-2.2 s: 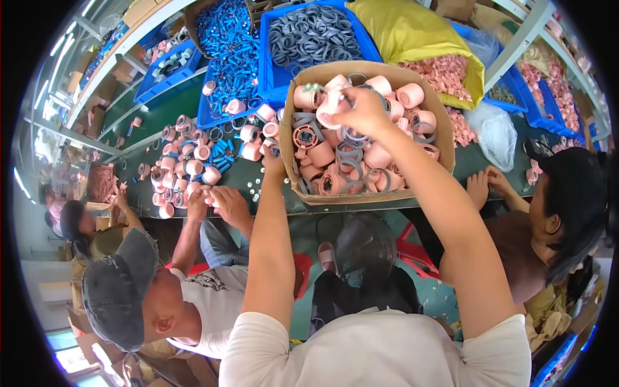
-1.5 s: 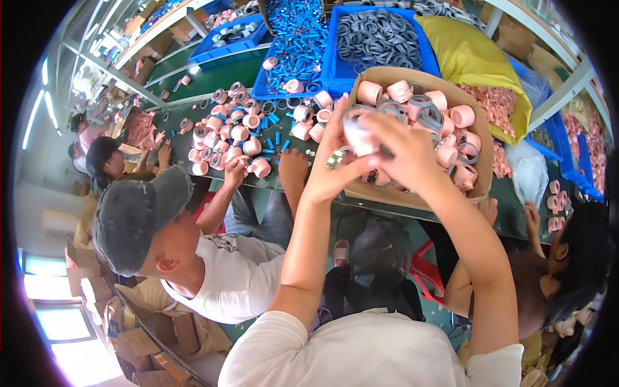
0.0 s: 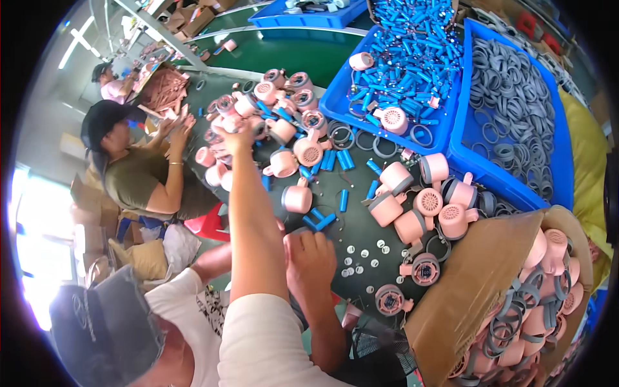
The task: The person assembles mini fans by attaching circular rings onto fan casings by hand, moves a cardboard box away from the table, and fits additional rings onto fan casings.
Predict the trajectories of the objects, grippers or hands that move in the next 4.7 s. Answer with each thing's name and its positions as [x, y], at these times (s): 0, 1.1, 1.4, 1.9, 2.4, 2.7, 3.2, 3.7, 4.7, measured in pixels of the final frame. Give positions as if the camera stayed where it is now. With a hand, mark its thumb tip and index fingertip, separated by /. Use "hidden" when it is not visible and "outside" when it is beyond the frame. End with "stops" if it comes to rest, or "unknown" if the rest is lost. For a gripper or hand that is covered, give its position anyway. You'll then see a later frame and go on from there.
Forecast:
pink fan casing: hidden hidden [528, 225] [558, 231] hidden hidden hidden hidden hidden
left hand: [247, 123]/[214, 129] [264, 96]/[259, 89] [537, 212]/[553, 184] [552, 255]/[562, 212] unknown

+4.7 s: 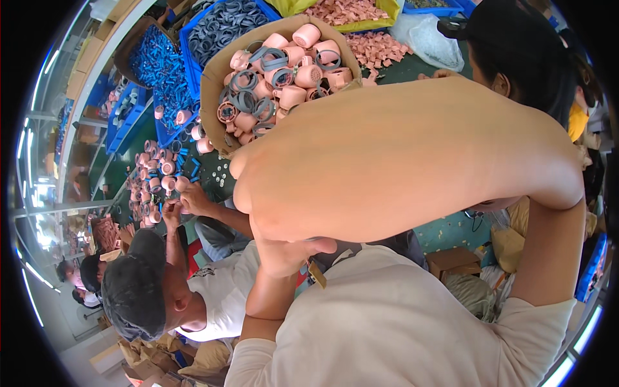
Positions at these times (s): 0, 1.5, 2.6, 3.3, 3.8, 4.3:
pink fan casing: hidden hidden [291, 141] hidden hidden [279, 137]
grey plastic ring: hidden [290, 54] [290, 142] hidden hidden [257, 156]
left hand: [328, 249]/[320, 216] [224, 126]/[222, 109] [305, 162]/[275, 113] [304, 209]/[278, 146] [313, 200]/[264, 134] [312, 204]/[247, 120]
right hand: [312, 265]/[249, 198] [287, 52]/[284, 45] [281, 139]/[264, 133] [270, 173]/[277, 164] [265, 190]/[262, 174] [275, 161]/[256, 130]

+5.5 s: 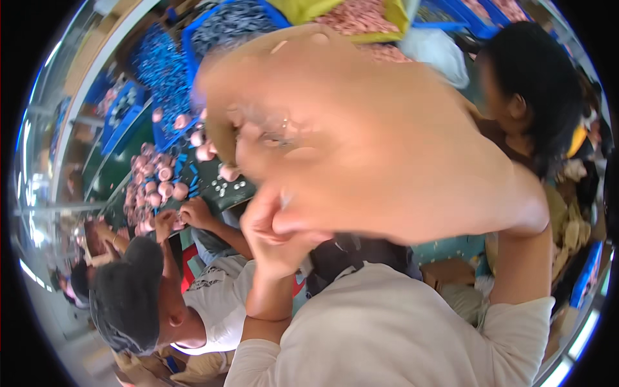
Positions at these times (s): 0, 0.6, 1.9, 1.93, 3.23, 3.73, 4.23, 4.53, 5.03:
pink fan casing: hidden hidden hidden hidden [264, 136] [291, 147] [302, 167] [302, 177] [313, 203]
grey plastic ring: hidden hidden [313, 72] [321, 70] [349, 109] [340, 118] [320, 191] [317, 214] [325, 210]
left hand: [341, 235]/[300, 169] [191, 178]/[190, 182] [250, 127]/[248, 115] [249, 128]/[247, 113] [283, 157]/[245, 114] [322, 179]/[270, 124] [343, 225]/[283, 136] [352, 247]/[272, 142] [360, 242]/[302, 165]
right hand: [284, 205]/[261, 146] [263, 104]/[265, 97] [313, 89]/[310, 68] [322, 87]/[318, 68] [388, 96]/[330, 81] [350, 132]/[330, 104] [302, 197]/[322, 155] [300, 237]/[324, 185] [316, 194]/[321, 159]

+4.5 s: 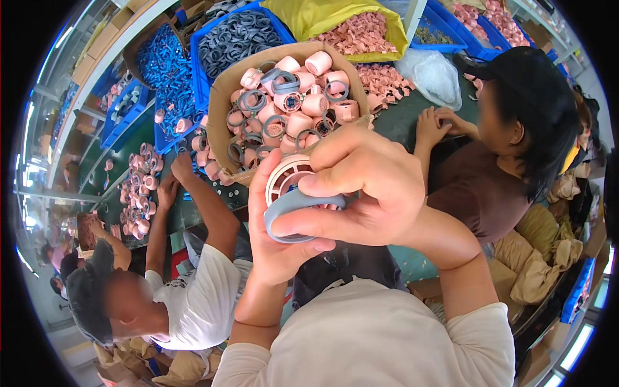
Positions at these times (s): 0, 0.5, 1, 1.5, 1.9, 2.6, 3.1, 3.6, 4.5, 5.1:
pink fan casing: [292, 184] [300, 208] [209, 190] [218, 173] hidden hidden hidden hidden hidden hidden
grey plastic ring: [302, 215] [311, 215] [206, 188] hidden hidden hidden hidden hidden hidden hidden
pink fan casing: hidden hidden hidden hidden hidden hidden [258, 154] [315, 172] hidden hidden
grey plastic ring: hidden hidden [271, 122] [271, 127] [340, 85] [395, 116] [367, 144] [321, 169] hidden hidden
left hand: [334, 250]/[267, 150] [344, 249]/[293, 173] [219, 187]/[211, 184] [219, 168]/[208, 170] [264, 154]/[259, 149] [247, 165]/[245, 156] [258, 162]/[257, 139] [327, 195]/[304, 132] [341, 249]/[298, 187] [328, 256]/[304, 212]
right hand: [286, 236]/[309, 187] [303, 199]/[310, 167] [290, 111]/[291, 107] [284, 127]/[282, 124] [352, 73]/[345, 74] [389, 110]/[371, 113] [375, 120]/[355, 116] [315, 148]/[306, 141] [336, 279]/[337, 252] [326, 317]/[296, 290]

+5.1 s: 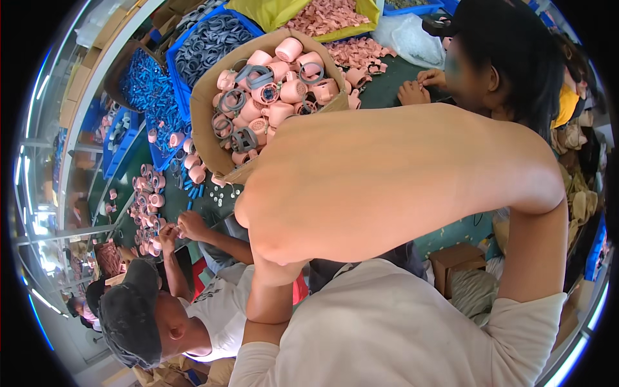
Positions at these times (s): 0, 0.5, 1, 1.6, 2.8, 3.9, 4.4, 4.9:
pink fan casing: hidden hidden hidden hidden [278, 104] [332, 221] [340, 228] [348, 235]
grey plastic ring: hidden hidden hidden hidden [395, 63] [339, 230] [348, 236] [355, 242]
left hand: [324, 239]/[292, 197] [295, 193]/[260, 149] [261, 131]/[248, 119] [210, 173]/[212, 175] [276, 121]/[271, 96] [350, 254]/[307, 159] [350, 269]/[330, 221] [331, 247]/[322, 216]
right hand: [302, 306]/[268, 279] [224, 172]/[232, 139] [242, 138]/[239, 125] [360, 123]/[356, 110] [387, 50]/[360, 54] [310, 231]/[309, 218] [313, 270]/[335, 249] [306, 300]/[300, 268]

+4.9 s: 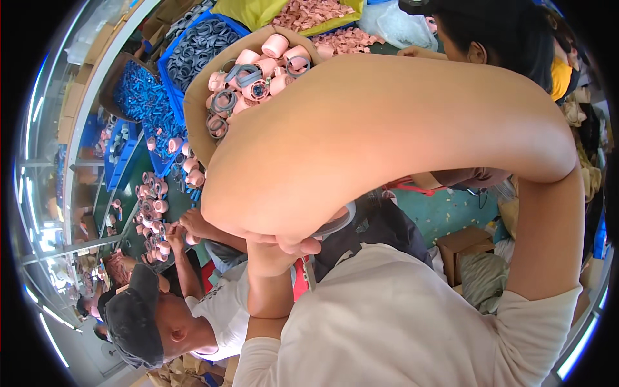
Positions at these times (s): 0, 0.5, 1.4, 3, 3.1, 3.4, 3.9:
pink fan casing: [329, 215] [265, 198] [238, 191] hidden hidden hidden hidden
pink fan casing: hidden hidden hidden [171, 116] [176, 114] [285, 130] [283, 151]
grey plastic ring: hidden hidden hidden [345, 92] [346, 91] [318, 104] [288, 173]
left hand: [316, 231]/[306, 202] [310, 218]/[299, 192] [229, 182]/[230, 181] [158, 114]/[171, 100] [158, 118]/[172, 101] [297, 145]/[272, 106] [327, 203]/[272, 126]
right hand: [284, 280]/[277, 248] [250, 230]/[223, 188] [246, 131]/[239, 129] [387, 72]/[326, 57] [386, 72]/[324, 57] [302, 99]/[292, 78] [277, 178]/[268, 162]

